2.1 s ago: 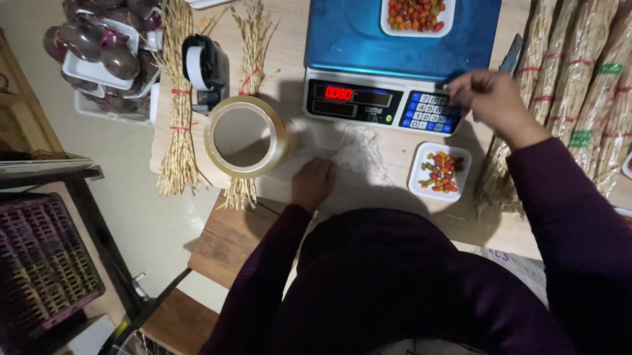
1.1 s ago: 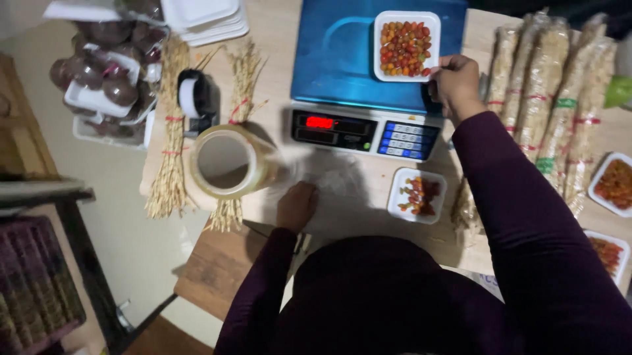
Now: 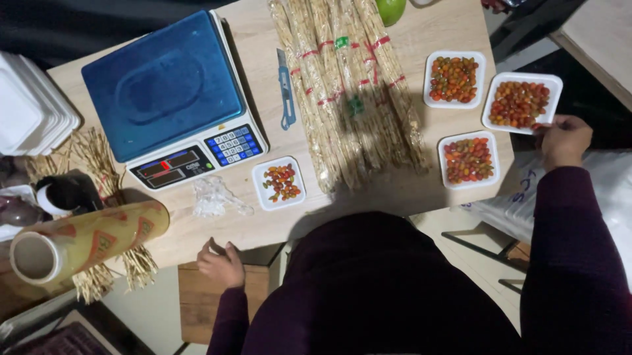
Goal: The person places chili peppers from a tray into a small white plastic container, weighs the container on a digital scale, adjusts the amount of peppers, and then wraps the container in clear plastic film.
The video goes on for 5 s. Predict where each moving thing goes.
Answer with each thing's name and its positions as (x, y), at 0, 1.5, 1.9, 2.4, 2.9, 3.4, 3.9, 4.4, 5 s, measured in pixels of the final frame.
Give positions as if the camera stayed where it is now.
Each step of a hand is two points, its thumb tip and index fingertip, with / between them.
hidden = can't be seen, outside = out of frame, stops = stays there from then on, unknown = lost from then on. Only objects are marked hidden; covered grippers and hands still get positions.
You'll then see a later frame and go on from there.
white foam tray of chili peppers: (521, 103) (481, 85) stops
white foam tray of red and orange chili peppers: (469, 160) (448, 181) (378, 184) (365, 197) (375, 192) (366, 173) (374, 169) (358, 159) (368, 190)
clear plastic film wrapper: (469, 160) (450, 178) (375, 181) (364, 190) (379, 182) (368, 166) (374, 163) (367, 165) (374, 188)
left hand: (226, 244)/(207, 242) (367, 180)/(379, 174) (345, 168)/(352, 166) (331, 178)/(339, 176) (354, 171)/(362, 171) (331, 167)/(344, 160) (337, 158)/(350, 154) (315, 159)/(327, 149) (374, 192)/(350, 166)
right hand: (542, 129)/(545, 121) (469, 178)/(473, 158) (413, 186)/(398, 179) (373, 205)/(373, 202) (394, 205)/(385, 197) (404, 192)/(395, 192) (405, 169)/(403, 163) (403, 169)/(393, 191) (418, 182)/(409, 178)

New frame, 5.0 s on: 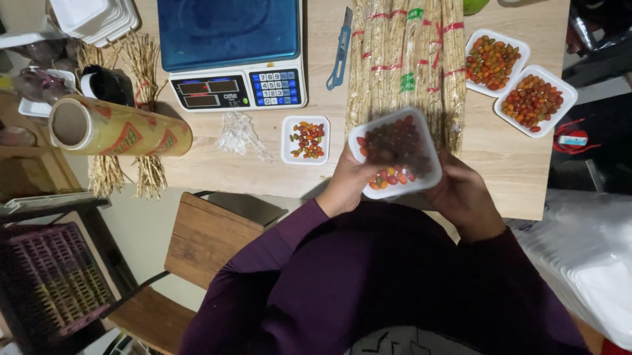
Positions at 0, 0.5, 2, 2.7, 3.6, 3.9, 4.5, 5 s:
white foam tray of red and orange chili peppers: (395, 154) (394, 159) (395, 172) (393, 193) (309, 165) (249, 154) (206, 161) (219, 167)
clear plastic film wrapper: (398, 160) (403, 167) (409, 173) (403, 186) (298, 159) (215, 148) (159, 150) (158, 146)
left hand: (399, 159)/(383, 130) (392, 164)/(374, 138) (401, 172)/(385, 142) (393, 192)/(387, 160) (285, 161)/(289, 125) (197, 151)/(199, 117) (137, 156)/(144, 120) (139, 164)/(152, 133)
right hand: (444, 161)/(437, 156) (460, 171)/(456, 159) (431, 166)/(441, 162) (447, 127)/(450, 126) (318, 182)/(315, 117) (238, 132)/(234, 110) (183, 119)/(177, 121) (152, 110)/(144, 108)

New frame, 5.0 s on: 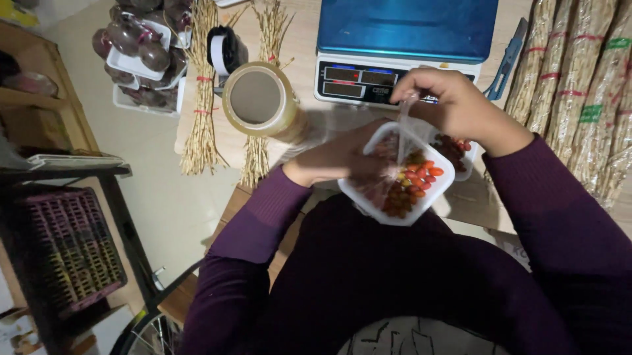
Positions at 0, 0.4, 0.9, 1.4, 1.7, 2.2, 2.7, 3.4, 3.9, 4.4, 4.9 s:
white foam tray of red and orange chili peppers: (397, 175) (402, 161) (405, 154) (436, 108) (435, 18) (427, 5) stops
clear plastic film wrapper: (395, 150) (384, 127) (366, 120) (329, 106) (331, 144) (356, 143) stops
left hand: (394, 171)/(411, 136) (394, 160)/(392, 107) (351, 109)/(377, 101) (331, 105)/(332, 93) (333, 135)/(341, 144) (353, 150)/(359, 144) (338, 152)/(344, 135) (336, 146)/(340, 138) (339, 147)/(336, 132) (338, 147)/(337, 131) (334, 139)/(336, 137)
right hand: (402, 107)/(397, 104) (449, 108)/(433, 87) (431, 131)/(421, 133) (470, 105)/(456, 111) (465, 39)/(459, 27) (483, 10)/(480, 12) (514, 124)/(513, 120) outside outside outside outside

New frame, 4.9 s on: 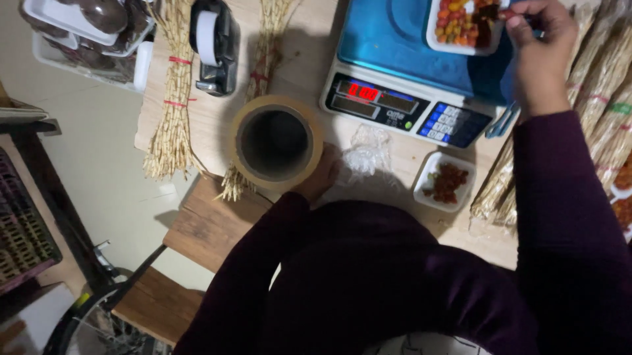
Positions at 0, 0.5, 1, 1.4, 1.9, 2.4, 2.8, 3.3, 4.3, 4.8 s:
white foam tray with a few chili peppers: (444, 181) (444, 181) (444, 181) (432, 175) (437, 170) stops
small red chili pepper: hidden hidden hidden hidden hidden (438, 176) (466, 94) hidden hidden hidden
small red-orange chili pepper: hidden hidden hidden hidden hidden hidden hidden hidden (458, 190) (493, 25)
right hand: (510, 19)/(515, 11) (464, 188)/(461, 180) (476, 208)/(476, 194) (454, 199)/(456, 186) (426, 196)/(428, 188) (443, 177)/(441, 177) (472, 97)/(471, 98) (514, 59)/(514, 53) (459, 193)/(454, 190) (496, 25)/(498, 32)

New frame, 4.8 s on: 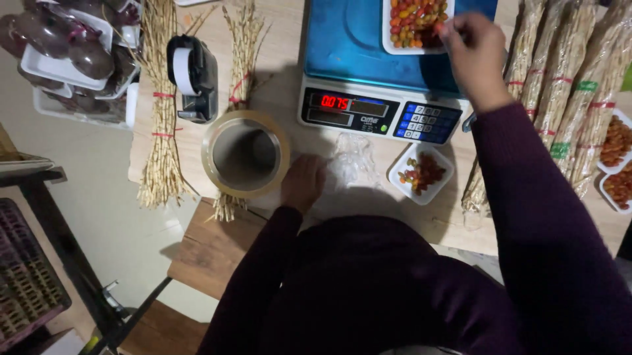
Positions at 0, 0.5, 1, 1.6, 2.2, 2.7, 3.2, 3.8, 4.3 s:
small orange chili pepper: hidden hidden hidden hidden (459, 178) (460, 119) (434, 22) hidden hidden
right hand: (443, 28)/(445, 34) (483, 37)/(492, 50) (451, 174)/(448, 169) (429, 178)/(434, 174) (463, 181)/(454, 169) (458, 117)/(469, 115) (436, 23)/(441, 22) (475, 55)/(477, 51) (453, 169)/(450, 156)

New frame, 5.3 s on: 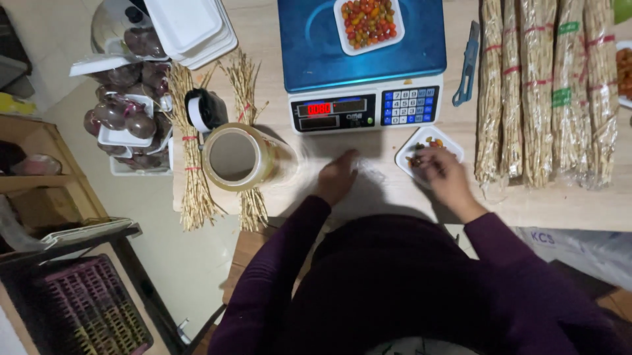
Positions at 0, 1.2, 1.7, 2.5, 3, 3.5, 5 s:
left hand: (358, 169)/(359, 157) (345, 167)/(342, 170) stops
right hand: (422, 167)/(419, 158) (365, 44)/(367, 33) (366, 40)/(371, 33) (371, 34)/(369, 31) (380, 29)/(376, 30) (395, 17)/(389, 14) (368, 24)/(365, 15)

